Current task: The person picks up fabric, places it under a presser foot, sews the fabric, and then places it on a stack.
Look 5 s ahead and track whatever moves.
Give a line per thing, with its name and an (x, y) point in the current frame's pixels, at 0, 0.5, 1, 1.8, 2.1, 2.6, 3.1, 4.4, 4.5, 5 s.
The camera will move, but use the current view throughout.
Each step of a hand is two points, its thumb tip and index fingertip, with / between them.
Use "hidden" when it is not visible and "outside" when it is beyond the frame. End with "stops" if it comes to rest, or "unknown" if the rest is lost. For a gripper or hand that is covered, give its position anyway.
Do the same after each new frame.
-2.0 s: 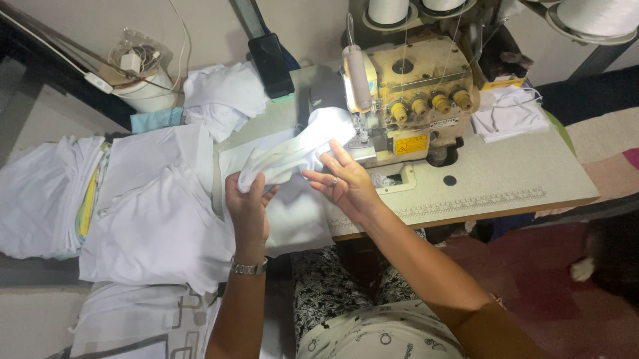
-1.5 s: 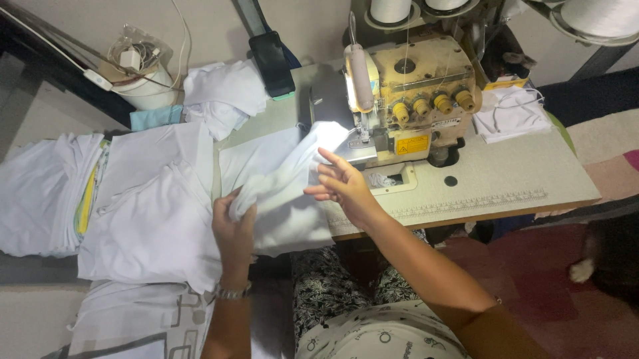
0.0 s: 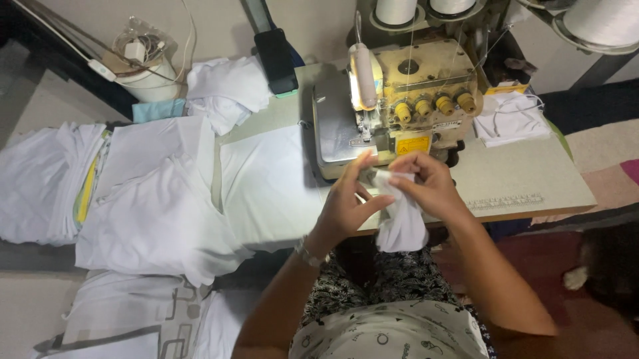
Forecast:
white fabric piece: (401, 213) (354, 209) (330, 232) (140, 210) stops
white fabric piece: (273, 187) (273, 187) (273, 187) (273, 187) (273, 187) (273, 180) (268, 189) (310, 190) (328, 171) (338, 144)
left hand: (393, 200)/(371, 152) (285, 183)/(280, 185) (223, 278)/(228, 275) (104, 169)/(57, 154) (238, 147)/(233, 136) (279, 138)/(275, 143) (261, 150)/(250, 145) (252, 161)/(269, 159) (262, 172)/(271, 178) (223, 126)/(237, 115)
right hand: (390, 183)/(393, 168) (425, 194)/(430, 184) (431, 190)/(426, 194) (208, 165)/(200, 131) (280, 212)/(266, 200) (272, 252)/(258, 236) (287, 158)/(277, 140) (370, 162)/(356, 163) (397, 128)/(389, 116) (438, 85)/(438, 63)

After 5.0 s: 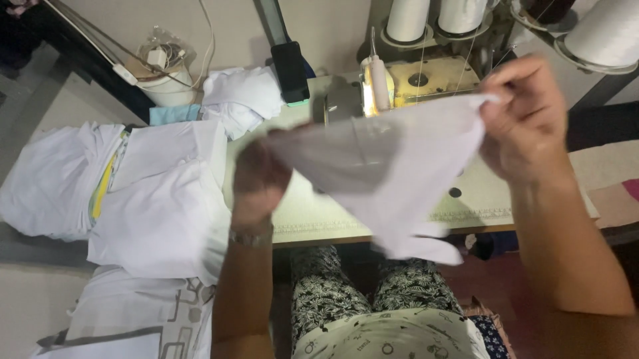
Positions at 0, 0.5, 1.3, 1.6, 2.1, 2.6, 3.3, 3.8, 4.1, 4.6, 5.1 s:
white fabric piece: (391, 170) (327, 177) (344, 181) (346, 189) (348, 184) (349, 180) (348, 173) (320, 172) (305, 166) (314, 178) (313, 182)
left hand: (259, 143)/(274, 133) (324, 110)/(331, 121) (339, 131)/(340, 126) (357, 152)/(362, 146) (384, 167)/(369, 139) (383, 164)/(372, 132) (315, 191)/(312, 186) (243, 166)/(245, 161) (251, 132)/(257, 136) (259, 172)/(249, 154) (264, 177)/(250, 157)
right hand: (485, 113)/(487, 92) (335, 213)/(330, 212) (378, 180)/(383, 149) (392, 176)/(396, 151) (388, 177)/(402, 151) (384, 175)/(402, 147) (377, 176)/(384, 174) (382, 167)/(385, 175) (375, 174)/(378, 181) (372, 198)/(371, 202) (378, 200)/(376, 205)

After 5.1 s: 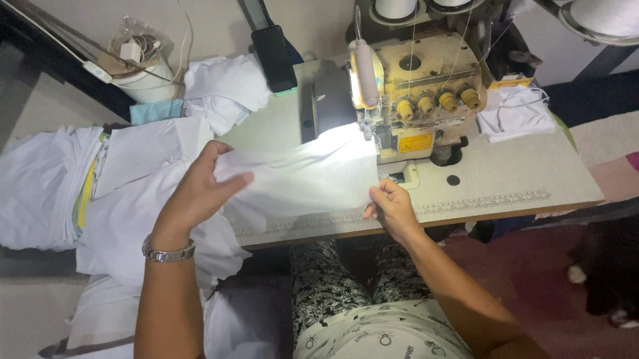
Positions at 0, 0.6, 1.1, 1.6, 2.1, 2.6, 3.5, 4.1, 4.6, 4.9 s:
white fabric piece: (300, 177) (300, 176) (301, 178) (310, 168) (318, 165) (322, 162) (325, 156) (320, 156) (322, 161) (324, 161)
left hand: (247, 176)/(232, 155) (225, 183)/(234, 152) (239, 180)/(249, 157) (247, 184)/(256, 161) (259, 153)/(254, 149) (255, 150)/(255, 147) (269, 148)/(268, 142) (277, 154)/(273, 127) (275, 180)/(281, 149) (276, 166)/(275, 150)
right hand: (372, 189)/(369, 195) (374, 188)/(371, 191) (371, 182)/(367, 183) (370, 174)/(365, 181) (364, 192)/(364, 196) (367, 186)/(366, 190) (369, 171)/(369, 175) (364, 180)/(367, 178) (366, 183)/(366, 187) (366, 183)/(367, 186)

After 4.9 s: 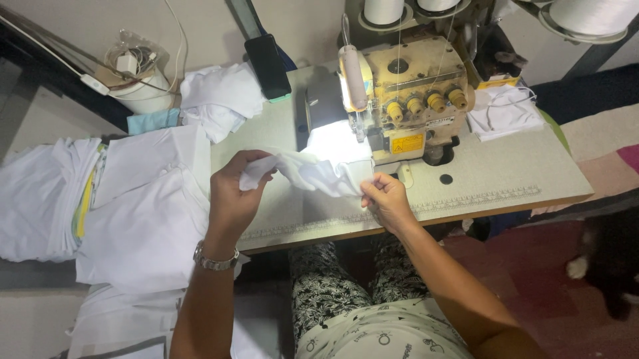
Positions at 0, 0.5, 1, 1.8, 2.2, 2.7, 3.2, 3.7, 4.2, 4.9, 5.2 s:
left hand: (272, 171)/(270, 155) (268, 173)/(265, 163) (270, 167)/(264, 162) (273, 167)/(271, 159) (269, 167)/(269, 163) (273, 177)/(268, 162) (270, 177)/(273, 166) (275, 180)/(283, 172) stops
right hand: (362, 185)/(363, 188) (361, 182)/(362, 187) (362, 181)/(362, 185) (362, 182)/(361, 185) (362, 181)/(361, 184) (362, 182)/(361, 186) (363, 182)/(363, 186) (359, 182)/(362, 186) (362, 180)/(364, 182) (360, 175)/(361, 175) (362, 174)/(363, 169)

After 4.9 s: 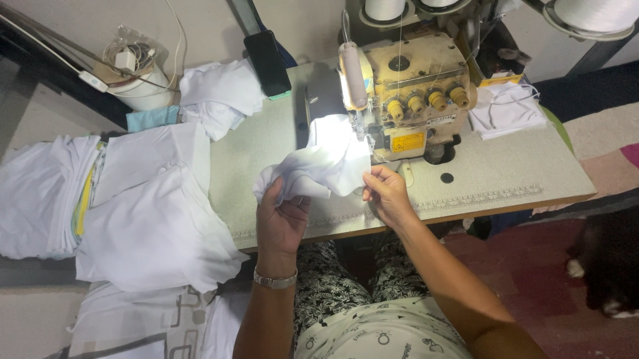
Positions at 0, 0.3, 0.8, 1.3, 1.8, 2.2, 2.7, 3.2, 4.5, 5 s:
white fabric piece: (319, 162) (320, 161) (311, 161) (294, 159) (290, 160) (300, 197) (384, 220) (399, 209) (332, 209) (233, 279)
left hand: (278, 178)/(285, 168) (278, 178)/(285, 168) (275, 182)/(277, 170) (262, 182)/(257, 177) (261, 190)/(249, 185) (267, 239)/(263, 232) (370, 261)/(373, 247) (382, 231)/(365, 197) (238, 247)/(236, 249) (131, 295)/(120, 315)
right hand: (362, 174)/(363, 173) (364, 173)/(365, 168) (354, 175)/(352, 155) (339, 165)/(338, 139) (332, 157)/(330, 135) (330, 183)/(328, 156) (382, 152)/(378, 148) (387, 157)/(392, 140) (432, 166)/(434, 163) (322, 200)/(327, 204)

